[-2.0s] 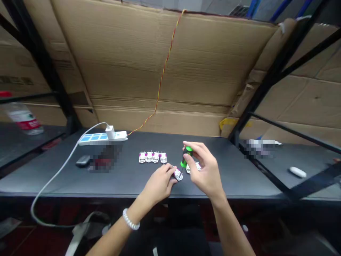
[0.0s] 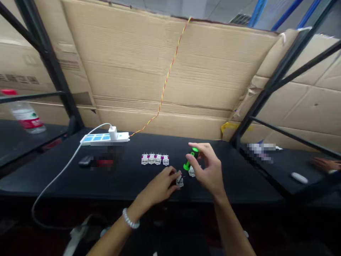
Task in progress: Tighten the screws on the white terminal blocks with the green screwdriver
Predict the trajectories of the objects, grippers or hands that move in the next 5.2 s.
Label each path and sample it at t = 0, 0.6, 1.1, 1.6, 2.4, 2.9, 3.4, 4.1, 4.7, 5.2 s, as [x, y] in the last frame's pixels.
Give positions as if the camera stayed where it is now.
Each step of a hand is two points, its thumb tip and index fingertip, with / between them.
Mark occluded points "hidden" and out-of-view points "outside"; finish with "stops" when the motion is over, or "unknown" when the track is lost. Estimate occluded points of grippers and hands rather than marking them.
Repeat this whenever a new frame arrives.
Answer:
green and black screwdriver: [190, 161] [190, 160] [189, 159] [191, 161] [191, 160] [190, 159] [193, 159] [211, 161] [223, 161] [232, 161]
left hand: [180, 188]/[184, 176] [180, 188]/[185, 176] [180, 188]/[184, 176] [180, 187]/[185, 175] [180, 189]/[184, 176] [180, 188]/[185, 175] [180, 189]/[185, 175] [184, 193]/[190, 183] [184, 187]/[188, 182] [187, 183]/[190, 182]
right hand: [189, 155]/[189, 145] [189, 157]/[187, 145] [192, 155]/[188, 141] [195, 156]/[190, 140] [190, 158]/[189, 143] [192, 156]/[191, 139] [192, 156]/[193, 140] [209, 158]/[215, 149] [221, 157]/[229, 148] [231, 156]/[240, 148]

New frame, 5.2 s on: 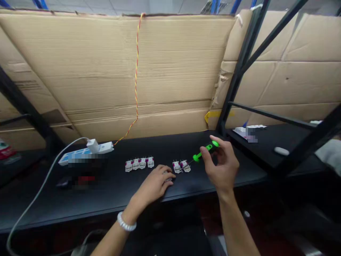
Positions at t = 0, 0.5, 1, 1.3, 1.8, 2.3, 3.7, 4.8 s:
green and black screwdriver: [204, 151] [206, 152] [208, 151] [207, 151] [205, 151] [206, 152] [164, 167] [161, 168]
white terminal block: [168, 180] [169, 177] [166, 169] stops
white terminal block: [151, 163] [151, 163] [151, 163] [151, 163] [151, 163] [150, 162] [161, 188] [160, 188]
left hand: [173, 181]/[176, 180] [173, 181]/[174, 180] [171, 176]/[172, 173] [170, 176]/[171, 167] [172, 178]/[174, 165] [150, 168]/[155, 159] [164, 194]/[167, 184] [164, 195]/[167, 183]
right hand: [202, 147]/[209, 137] [204, 147]/[210, 137] [206, 147]/[212, 136] [204, 148]/[211, 136] [202, 148]/[209, 136] [203, 147]/[210, 136] [168, 167]/[162, 149] [159, 166]/[158, 155]

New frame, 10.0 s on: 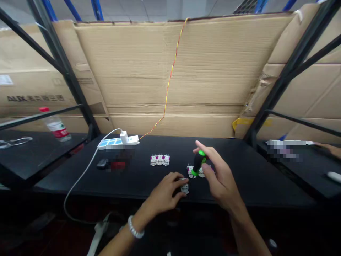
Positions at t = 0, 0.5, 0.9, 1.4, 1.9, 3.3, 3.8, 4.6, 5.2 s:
green and black screwdriver: [198, 164] [197, 165] [200, 164] [198, 164] [198, 164] [220, 167] [238, 166] [244, 165] [218, 161]
white terminal block: [185, 187] [185, 187] [185, 187] [185, 187] [185, 188] [181, 185] [183, 185] [183, 185] [179, 178]
left hand: [186, 195]/[191, 183] [186, 195]/[191, 184] [186, 195]/[191, 183] [186, 195]/[191, 183] [189, 196]/[191, 190] [189, 188]/[187, 190] [191, 173]/[188, 176] [187, 166]/[186, 169] [181, 186]/[184, 173]
right hand: [201, 162]/[194, 142] [196, 163]/[194, 145] [196, 162]/[196, 142] [196, 163]/[195, 146] [198, 161]/[195, 145] [222, 162]/[226, 147] [239, 161]/[244, 147] [245, 161]/[250, 147] [220, 160]/[224, 145]

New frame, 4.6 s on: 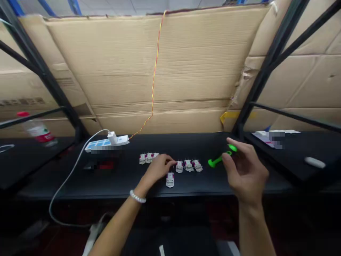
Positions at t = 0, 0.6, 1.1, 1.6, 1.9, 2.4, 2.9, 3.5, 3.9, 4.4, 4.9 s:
green and black screwdriver: [221, 158] [199, 155] [191, 156] [189, 160] [184, 161] [184, 161] [183, 162] [171, 159] [169, 158] stops
white terminal block: [170, 181] [166, 175] [166, 174] [169, 178] stops
left hand: [175, 162]/[175, 166] [169, 182]/[172, 169] [168, 179]/[171, 170] [172, 186]/[175, 174] [173, 188]/[175, 174] [172, 188]/[174, 174] [173, 189]/[174, 174] [173, 189]/[174, 176] [173, 189]/[174, 176] [169, 186]/[174, 177] [169, 186]/[174, 178]
right hand: [222, 153]/[226, 140] [200, 155]/[204, 139] [192, 155]/[194, 142] [190, 160]/[193, 145] [186, 162]/[188, 146] [186, 162]/[188, 146] [186, 163]/[187, 146] [172, 155]/[169, 145] [172, 153]/[167, 142] [170, 155]/[163, 143] [167, 155]/[165, 146]

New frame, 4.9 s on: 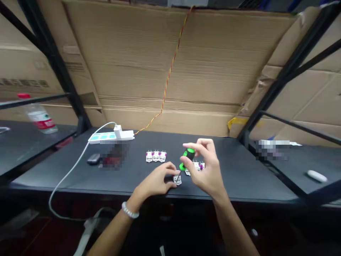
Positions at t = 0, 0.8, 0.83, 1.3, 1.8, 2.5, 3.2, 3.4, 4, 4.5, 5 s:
green and black screwdriver: [186, 159] [186, 158] [185, 158] [184, 158] [186, 157] [187, 159] [184, 158] [183, 158] [183, 157] [202, 151] [200, 150]
right hand: [185, 155]/[183, 146] [187, 155]/[182, 144] [188, 155]/[182, 142] [187, 155]/[180, 142] [186, 155]/[183, 140] [187, 155]/[184, 139] [183, 157]/[180, 139] [185, 157]/[181, 138] [185, 156]/[181, 135] [202, 149]/[203, 134] [199, 146]/[202, 136]

